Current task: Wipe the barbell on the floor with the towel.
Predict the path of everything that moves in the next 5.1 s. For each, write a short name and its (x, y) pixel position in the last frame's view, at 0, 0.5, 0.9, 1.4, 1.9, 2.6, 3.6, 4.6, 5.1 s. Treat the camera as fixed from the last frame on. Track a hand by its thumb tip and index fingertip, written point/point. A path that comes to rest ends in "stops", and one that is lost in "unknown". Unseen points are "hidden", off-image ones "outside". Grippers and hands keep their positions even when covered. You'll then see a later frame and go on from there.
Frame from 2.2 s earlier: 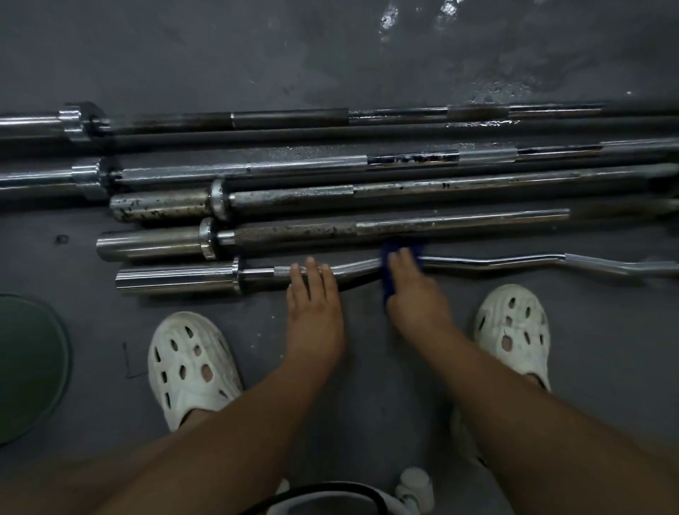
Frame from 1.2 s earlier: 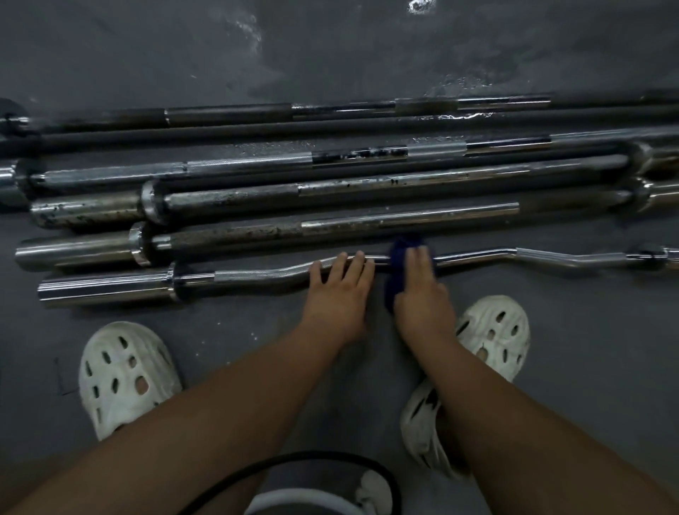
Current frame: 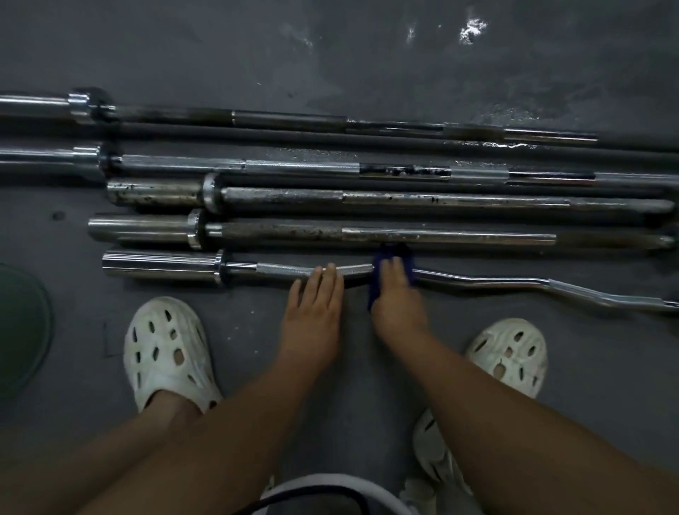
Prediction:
blue towel: (390, 268) (313, 277) (380, 288) (505, 333) (534, 312) (486, 278) (501, 356) (499, 331) (562, 361)
chrome EZ curl barbell: (462, 280) (454, 283) (463, 289) (501, 331) (482, 301) (451, 280) (459, 354) (455, 323) (477, 344)
left hand: (333, 313)/(336, 269) (296, 321)/(287, 271) (338, 321)/(333, 268) (453, 368)/(449, 301) (464, 335)/(463, 309) (399, 267)/(404, 258) (407, 345)/(407, 335) (403, 331)/(403, 319) (460, 378)/(454, 354)
right hand: (380, 301)/(384, 259) (329, 301)/(313, 259) (386, 298)/(384, 286) (518, 356)/(513, 331) (550, 335)/(546, 310) (502, 292)/(495, 269) (520, 373)/(511, 351) (514, 342)/(506, 318) (561, 371)/(567, 350)

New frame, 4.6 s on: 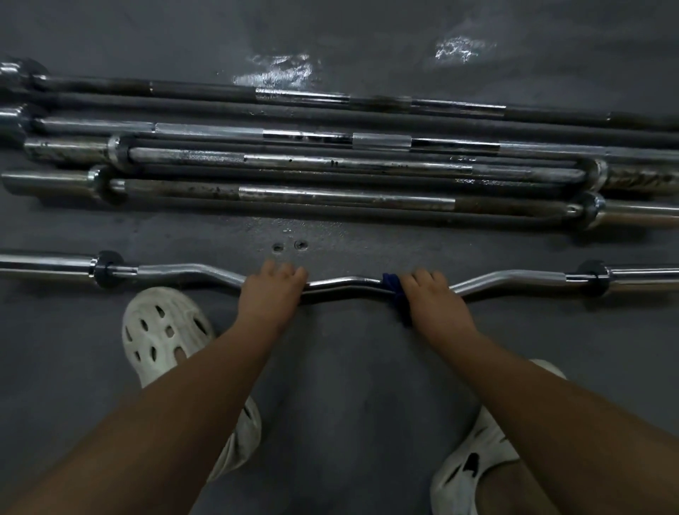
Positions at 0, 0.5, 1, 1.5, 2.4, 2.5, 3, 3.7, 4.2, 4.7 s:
blue towel: (395, 292) (437, 313) (523, 377) (595, 294) (580, 282) (523, 265) (570, 276) (538, 267) (549, 278) (548, 273)
chrome EZ curl barbell: (348, 281) (353, 293) (369, 326) (372, 289) (385, 286) stops
left hand: (294, 286)/(296, 276) (336, 329)/(336, 307) (447, 405)/(446, 366) (487, 349)/(490, 307) (503, 326)/(516, 273) (511, 324)/(516, 272) (507, 329)/(526, 266) (508, 328)/(525, 268) (510, 324)/(516, 265) (505, 326)/(513, 272)
right hand: (408, 303)/(403, 279) (436, 323)/(440, 301) (530, 384)/(538, 359) (596, 307)/(602, 300) (560, 313)/(579, 277) (526, 306)/(527, 272) (574, 295)/(592, 270) (539, 306)/(536, 276) (515, 304)/(518, 265) (537, 303)/(542, 277)

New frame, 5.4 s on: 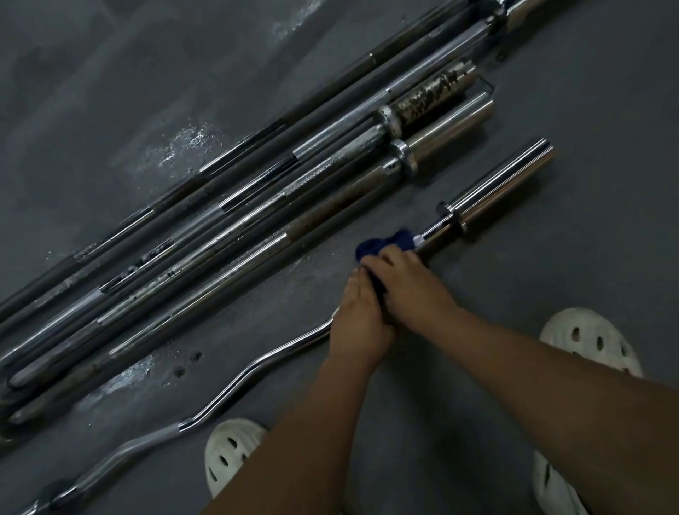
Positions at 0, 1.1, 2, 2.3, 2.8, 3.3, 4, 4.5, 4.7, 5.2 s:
blue towel: (382, 253) (399, 252) (369, 273) (370, 280) (354, 279) (347, 308) (331, 312) (336, 334) (343, 337) (315, 336)
chrome EZ curl barbell: (256, 365) (256, 363) (254, 366) (255, 366) (254, 366) (255, 366) (248, 370) (247, 377) (241, 390) (237, 385)
left hand: (392, 318)/(366, 267) (386, 328)/(365, 267) (375, 352)/(354, 307) (364, 361)/(346, 313) (355, 361)/(340, 315) (347, 386)/(340, 353) (314, 381)/(298, 337) (302, 394)/(288, 345) (299, 415)/(277, 356) (284, 432)/(260, 379)
right hand: (383, 290)/(366, 263) (408, 276)/(395, 245) (394, 297)/(362, 265) (379, 295)/(352, 274) (357, 317)/(338, 294) (365, 318)/(337, 294) (343, 351)/(313, 325) (344, 331)/(325, 312) (351, 346)/(349, 331) (334, 339)/(317, 319)

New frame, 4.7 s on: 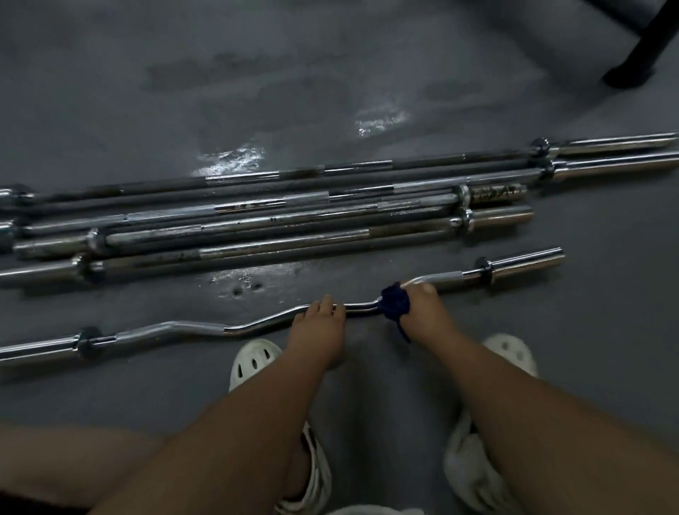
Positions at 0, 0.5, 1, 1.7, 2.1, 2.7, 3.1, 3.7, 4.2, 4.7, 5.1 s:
blue towel: (395, 304) (369, 299) (363, 310) (339, 310) (340, 310) (337, 299) (335, 310) (338, 309) (353, 308) (393, 295) (389, 289)
left hand: (341, 344)/(340, 298) (319, 356)/(316, 311) (315, 338)/(318, 308) (312, 348)/(305, 306) (313, 343)/(305, 300) (311, 351)/(304, 311) (309, 353)/(303, 311) (309, 350)/(304, 311) stops
right hand: (400, 310)/(399, 302) (385, 305)/(374, 289) (371, 314)/(369, 302) (351, 316)/(347, 295) (346, 321)/(349, 295) (330, 330)/(330, 307) (352, 323)/(346, 304) (355, 314)/(344, 300) (369, 319)/(358, 300) (390, 306)/(406, 290) (397, 290)/(405, 282)

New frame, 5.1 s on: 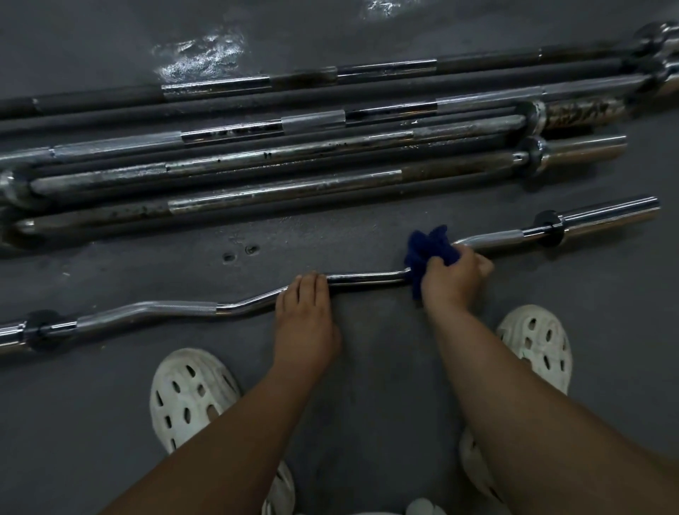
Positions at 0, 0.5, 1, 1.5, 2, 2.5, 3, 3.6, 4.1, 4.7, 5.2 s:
blue towel: (428, 256) (402, 275) (401, 275) (425, 268) (331, 279) (369, 273) (369, 298) (355, 314) (332, 285) (345, 286) (265, 298)
chrome EZ curl barbell: (316, 281) (320, 279) (322, 282) (321, 279) (314, 284) (317, 281) (310, 309) (309, 308) (294, 284) (299, 283) (301, 283)
left hand: (326, 329)/(315, 281) (331, 332)/(317, 282) (327, 329)/(317, 281) (326, 330)/(315, 280) (326, 333)/(315, 285) (322, 330)/(315, 278) (302, 362)/(288, 291) (245, 382)/(300, 312) (216, 354)/(256, 304) (220, 375)/(243, 320) (223, 374)/(248, 320)
right hand: (438, 259)/(449, 247) (397, 278)/(403, 280) (393, 276)/(397, 274) (434, 275)/(439, 257) (350, 278)/(339, 254) (381, 280)/(377, 264) (395, 301)/(382, 283) (380, 311)/(362, 298) (353, 286)/(336, 269) (355, 299)/(351, 283) (284, 311)/(272, 289)

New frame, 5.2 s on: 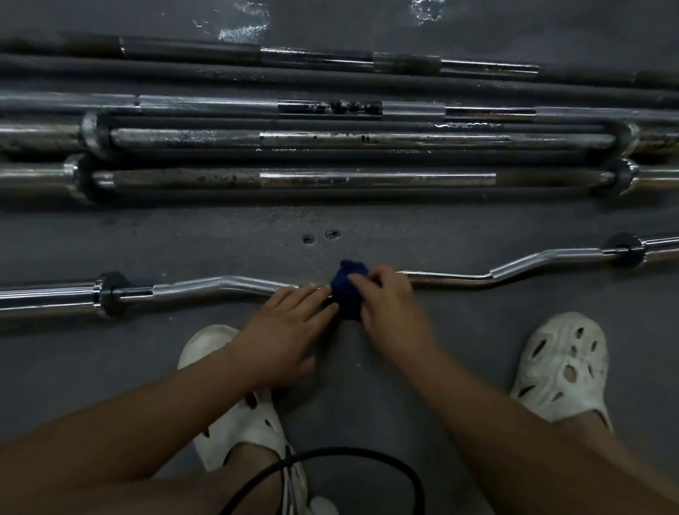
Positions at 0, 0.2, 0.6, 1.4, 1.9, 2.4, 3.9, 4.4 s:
blue towel: (349, 287) (391, 274) (381, 277) (345, 283) (363, 295) (351, 300) (353, 284) (372, 293)
left hand: (309, 360)/(329, 307) (310, 360)/(331, 302) (297, 361)/(324, 315) (298, 355)/(317, 316) (299, 354)/(311, 322) (298, 355)/(308, 328) (287, 344)/(294, 322) (296, 352)/(299, 322)
right hand: (369, 302)/(356, 278) (396, 286)/(393, 264) (399, 282)/(390, 257) (352, 297)/(352, 276) (358, 293)/(369, 282) (347, 299)/(352, 288) (359, 289)/(365, 264) (363, 295)/(373, 288)

